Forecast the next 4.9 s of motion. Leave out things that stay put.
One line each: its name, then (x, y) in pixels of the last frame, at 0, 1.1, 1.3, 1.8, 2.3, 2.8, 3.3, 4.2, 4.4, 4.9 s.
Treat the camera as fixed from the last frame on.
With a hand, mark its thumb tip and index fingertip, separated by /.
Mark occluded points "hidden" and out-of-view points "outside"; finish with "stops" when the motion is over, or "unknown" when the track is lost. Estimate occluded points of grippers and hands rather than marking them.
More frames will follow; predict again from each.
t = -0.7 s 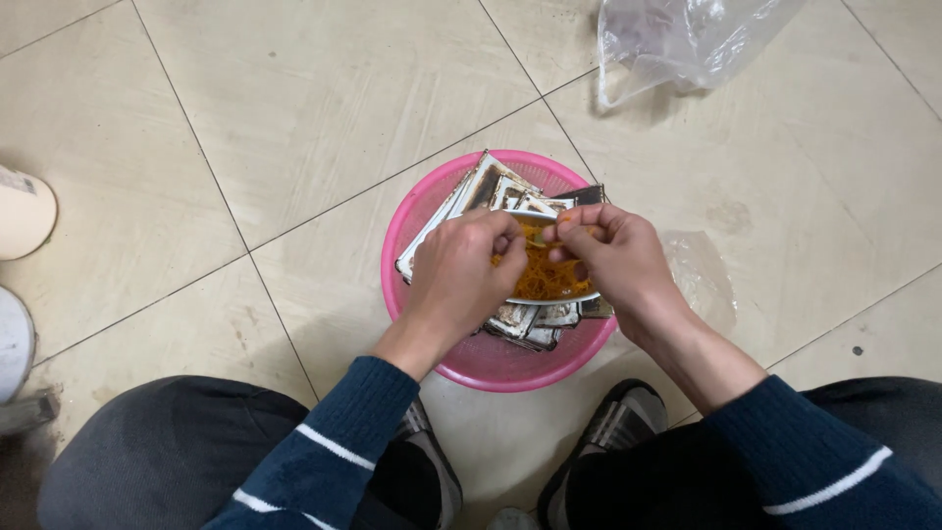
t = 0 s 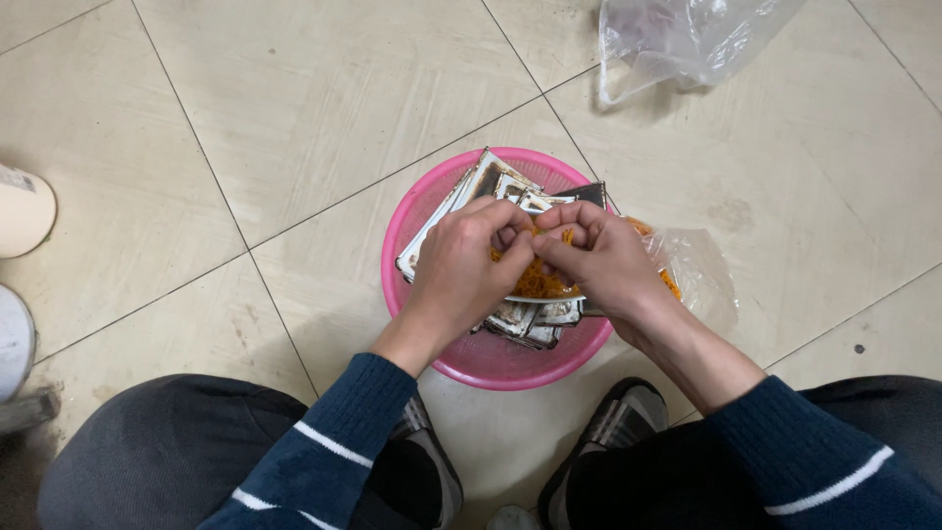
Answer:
left hand: (526, 243)/(526, 239) (521, 231)/(521, 231) (521, 234)/(520, 232) (528, 235)/(527, 234) (529, 241)/(523, 243) (521, 239)/(515, 241) (530, 242)/(518, 246) (504, 208)/(507, 209) (506, 212)/(515, 214) (516, 247)/(511, 244)
right hand: (540, 248)/(545, 224) (561, 217)/(553, 232) (541, 228)/(536, 238) (535, 234)/(532, 244) (537, 238)/(532, 248) (538, 234)/(532, 242) (547, 244)/(533, 248) (571, 224)/(555, 242) (564, 226)/(542, 244) (549, 241)/(560, 244)

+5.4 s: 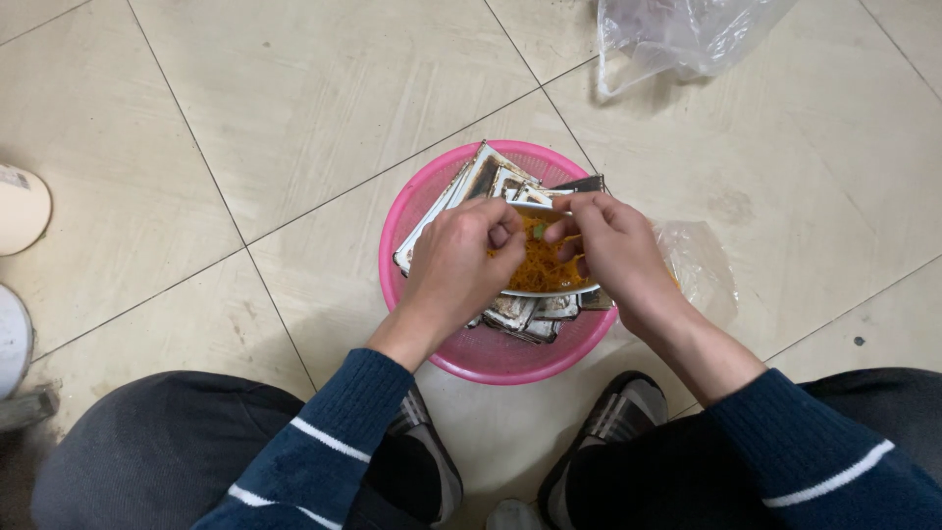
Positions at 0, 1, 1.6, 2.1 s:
orange mushroom strands: (532, 231) (541, 232) (557, 218) (563, 215)
left hand: (518, 242)/(514, 241) (528, 240)/(534, 230) (514, 219)/(517, 216) (507, 214)/(512, 212)
right hand: (579, 205)/(550, 208) (554, 216)/(527, 228) (574, 204)/(557, 211) (577, 212)/(570, 195)

